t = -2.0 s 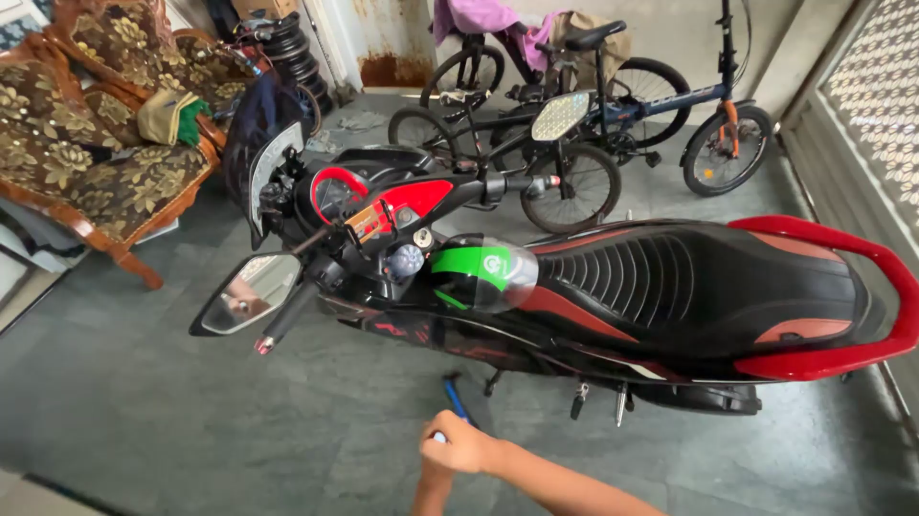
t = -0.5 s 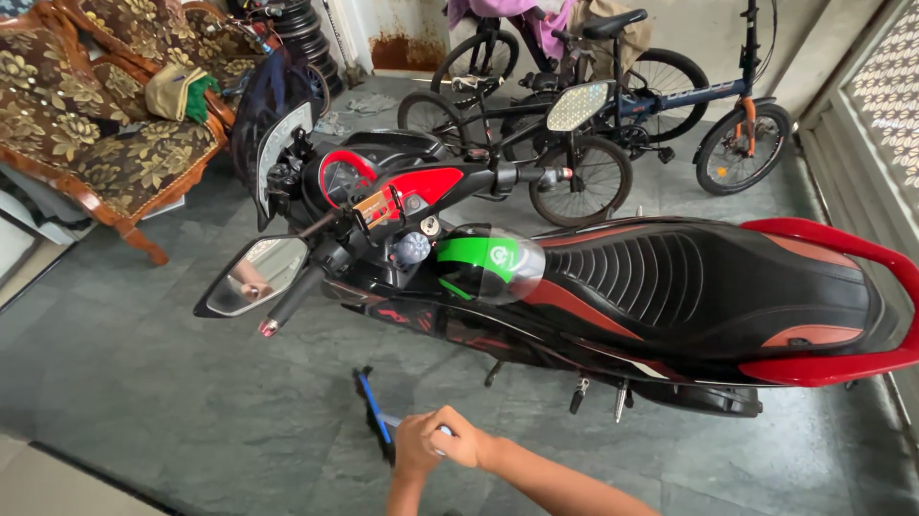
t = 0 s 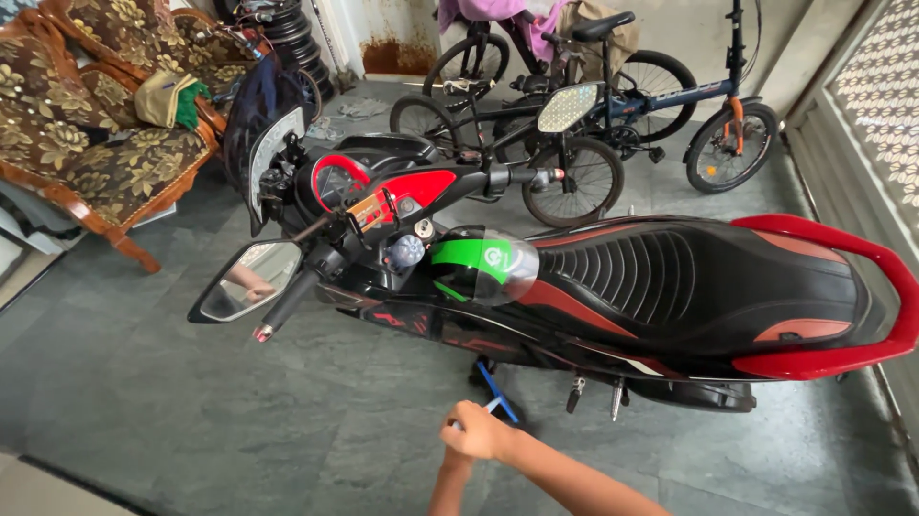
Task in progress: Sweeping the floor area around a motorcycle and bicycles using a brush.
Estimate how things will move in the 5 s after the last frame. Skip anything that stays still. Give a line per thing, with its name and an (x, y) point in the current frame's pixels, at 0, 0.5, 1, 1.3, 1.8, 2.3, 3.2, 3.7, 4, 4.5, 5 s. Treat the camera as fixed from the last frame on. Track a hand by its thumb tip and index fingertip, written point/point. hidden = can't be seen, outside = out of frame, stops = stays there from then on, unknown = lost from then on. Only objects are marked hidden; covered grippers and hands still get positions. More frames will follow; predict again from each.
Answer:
blue long-handled broom: (497, 397) (388, 411) (445, 399) (492, 394) (396, 411) (476, 395) (337, 410) (371, 416) (445, 410) (304, 425) (344, 446)
left hand: (479, 412)/(470, 400) (447, 432)/(439, 423) (478, 436)/(472, 431) (467, 412)/(465, 403) (448, 429)/(443, 424) (496, 438)/(495, 431) (407, 411)/(392, 415) (436, 417)/(434, 420) (444, 417)/(447, 410) (375, 418)/(374, 412) (433, 425)/(430, 426)
right hand: (445, 432)/(445, 433) (423, 442)/(426, 451) (451, 449)/(452, 453) (441, 448)/(441, 446) (425, 442)/(422, 439) (469, 451)/(466, 456) (348, 414)/(365, 427) (395, 415)/(399, 426) (386, 430)/(391, 431) (330, 420)/(332, 426) (400, 416)/(401, 432)

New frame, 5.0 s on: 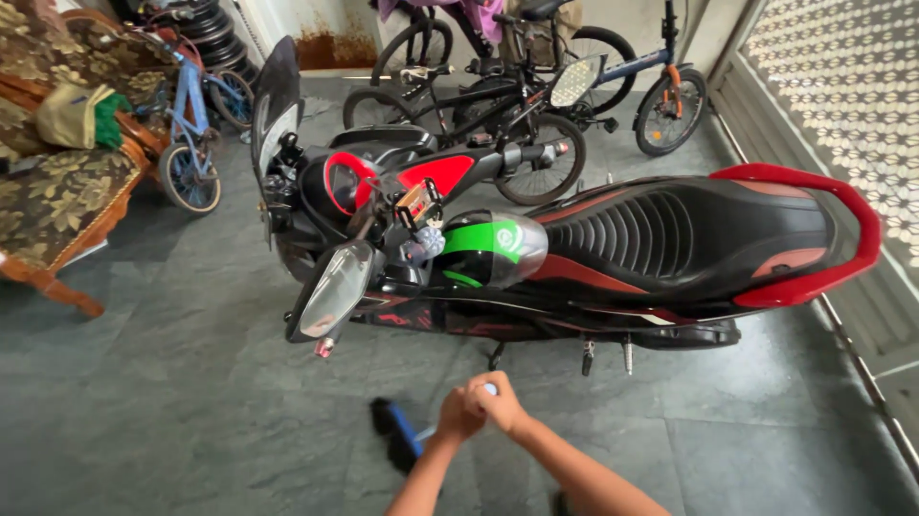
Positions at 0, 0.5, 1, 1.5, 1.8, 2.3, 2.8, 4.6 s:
blue long-handled broom: (412, 436) (495, 372) (345, 439) (433, 398) (495, 357) (376, 398) (342, 436) (468, 310)
left hand: (487, 399)/(483, 401) (496, 392)/(495, 386) (413, 410)/(410, 404) (478, 402)/(472, 399) (483, 398)/(479, 394) (426, 407)/(424, 401) (410, 422)/(408, 413) (460, 331)/(473, 334)
right hand: (471, 392)/(475, 407) (455, 402)/(459, 402) (388, 415)/(384, 415) (468, 384)/(468, 393) (507, 373)/(508, 379) (393, 414)/(390, 418) (386, 429)/(385, 428) (480, 339)/(478, 346)

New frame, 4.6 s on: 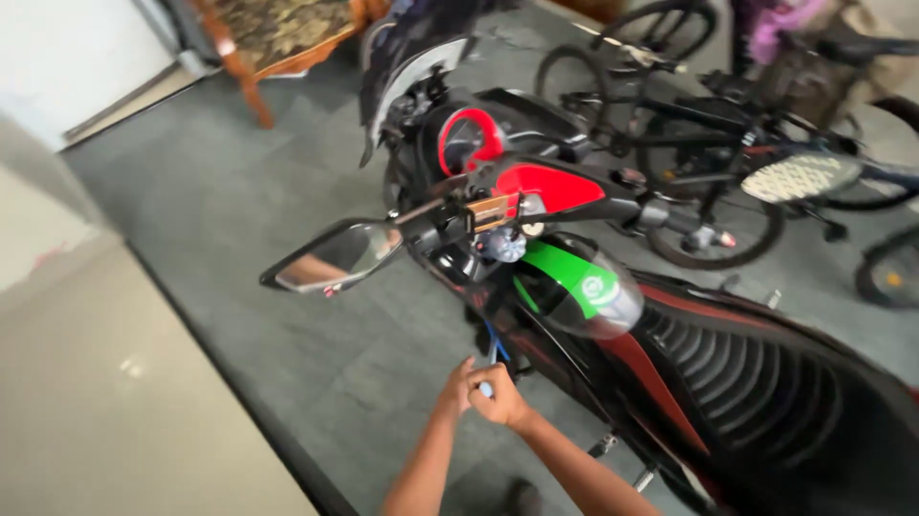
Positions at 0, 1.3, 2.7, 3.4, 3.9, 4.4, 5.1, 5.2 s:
blue long-handled broom: (494, 347) (467, 324) (432, 362) (498, 338) (425, 375) (517, 333) (460, 367) (489, 348)
left hand: (479, 356)/(490, 367) (454, 352)/(465, 333) (459, 353)/(467, 353) (488, 385)/(489, 366) (471, 359)/(476, 362) (506, 385)/(508, 364) (492, 364)/(497, 363) (526, 376)/(520, 362)
right hand: (473, 392)/(468, 396) (448, 389)/(447, 379) (494, 397)/(501, 396) (487, 424)/(486, 417) (504, 404)/(506, 402) (506, 415)/(504, 406) (516, 411)/(516, 408) (517, 404)/(514, 399)

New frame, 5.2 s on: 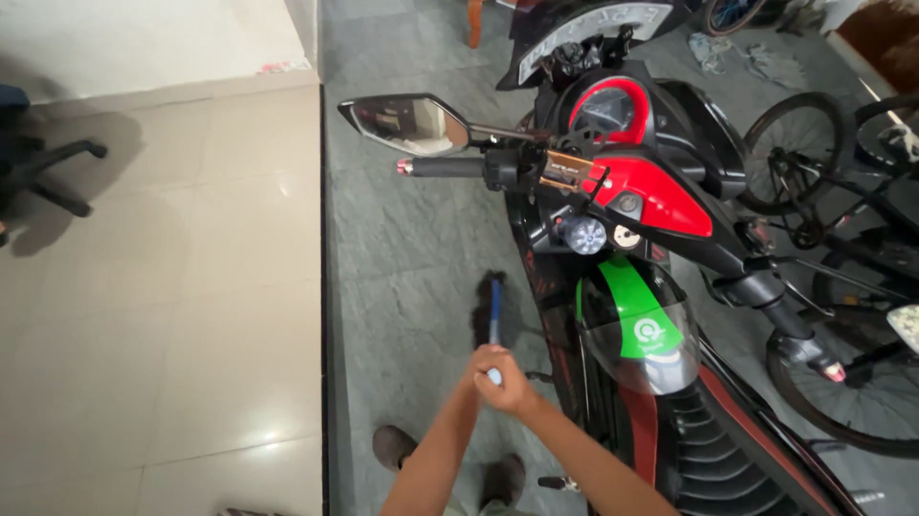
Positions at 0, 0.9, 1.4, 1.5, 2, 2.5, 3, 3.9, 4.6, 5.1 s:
blue long-handled broom: (494, 318) (439, 315) (529, 332) (515, 325) (435, 318) (536, 335) (437, 309) (480, 305) (544, 344) (463, 305)
left hand: (513, 367)/(516, 352) (475, 343)/(481, 345) (496, 356)/(504, 349) (485, 360)/(493, 348) (469, 334)/(477, 343) (500, 353)/(515, 350) (470, 341)/(474, 340) (470, 359)/(475, 348) (491, 355)/(518, 352) (482, 354)/(480, 349)
right hand: (478, 376)/(480, 371) (469, 377)/(475, 379) (463, 374)/(465, 369) (453, 378)/(456, 374) (470, 372)/(470, 367) (467, 375)/(469, 370) (453, 371)/(455, 368) (438, 392)/(443, 390) (472, 378)/(478, 379) (453, 380)/(455, 379)

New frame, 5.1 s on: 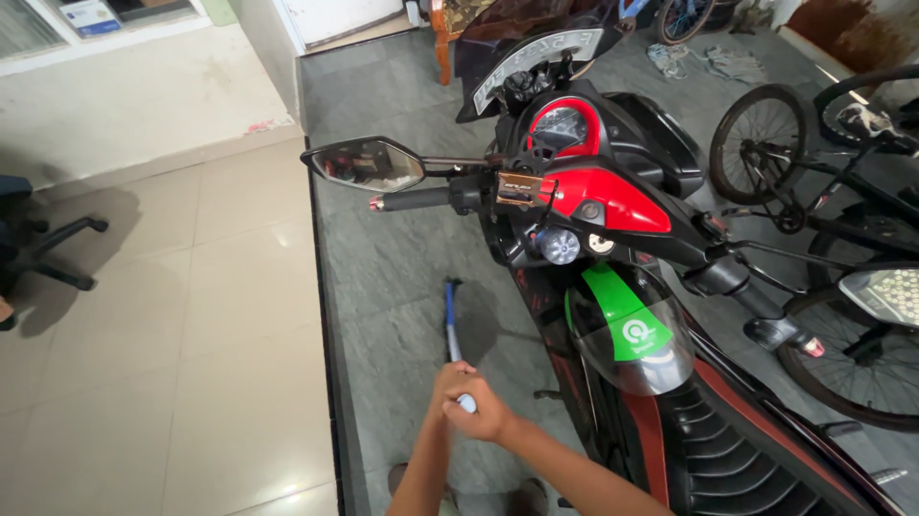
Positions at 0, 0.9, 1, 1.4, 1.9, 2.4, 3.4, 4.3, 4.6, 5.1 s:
blue long-handled broom: (451, 331) (507, 336) (483, 332) (430, 343) (522, 353) (423, 332) (449, 322) (525, 345) (464, 318) (474, 332)
left hand: (478, 379)/(476, 373) (482, 378)/(491, 368) (474, 378)/(482, 367) (472, 363)/(479, 365) (488, 382)/(502, 378) (454, 355)/(464, 360) (473, 371)/(471, 362) (484, 368)/(502, 364) (460, 363)/(468, 352) (511, 367)/(507, 368)
right hand: (446, 406)/(448, 405) (449, 419)/(453, 419) (442, 415)/(447, 413) (463, 397)/(462, 393) (457, 405)/(462, 406) (451, 404)/(457, 408) (438, 386)/(442, 385) (455, 398)/(458, 393) (432, 387)/(435, 381) (474, 375)/(477, 364)

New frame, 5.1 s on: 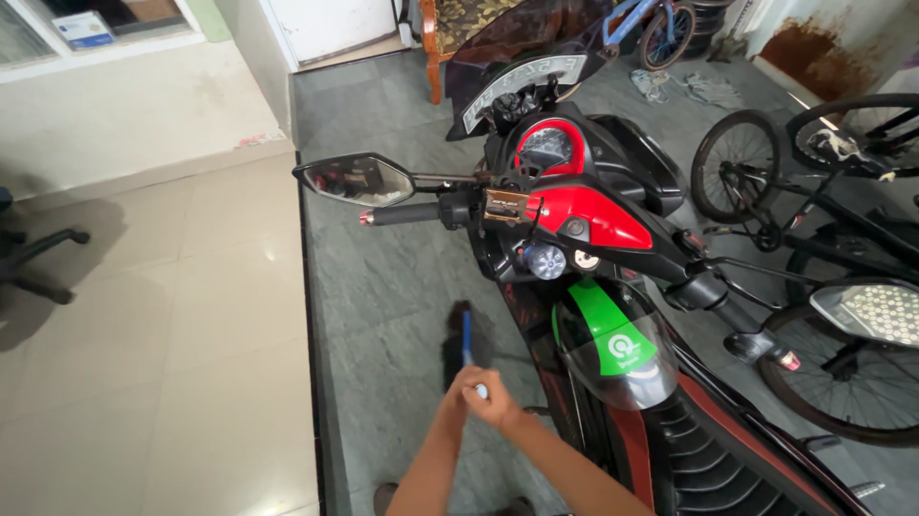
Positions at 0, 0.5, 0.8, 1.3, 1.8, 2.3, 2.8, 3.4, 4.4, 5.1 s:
blue long-handled broom: (467, 345) (495, 332) (422, 320) (514, 351) (444, 314) (479, 353) (506, 345) (423, 358) (423, 329) (509, 351)
left hand: (504, 381)/(499, 382) (467, 355)/(474, 356) (466, 342)/(456, 353) (471, 364)/(491, 364) (462, 348)/(461, 353) (477, 364)/(487, 364) (473, 365)/(480, 363) (466, 368)/(478, 378) (457, 345)/(460, 351) (478, 361)/(482, 361)
right hand: (466, 389)/(469, 378) (439, 394)/(440, 390) (434, 383)/(438, 384) (449, 396)/(450, 390) (432, 385)/(435, 384) (455, 398)/(457, 393) (440, 397)/(442, 391) (463, 388)/(466, 391) (445, 375)/(446, 375) (443, 398)/(447, 395)

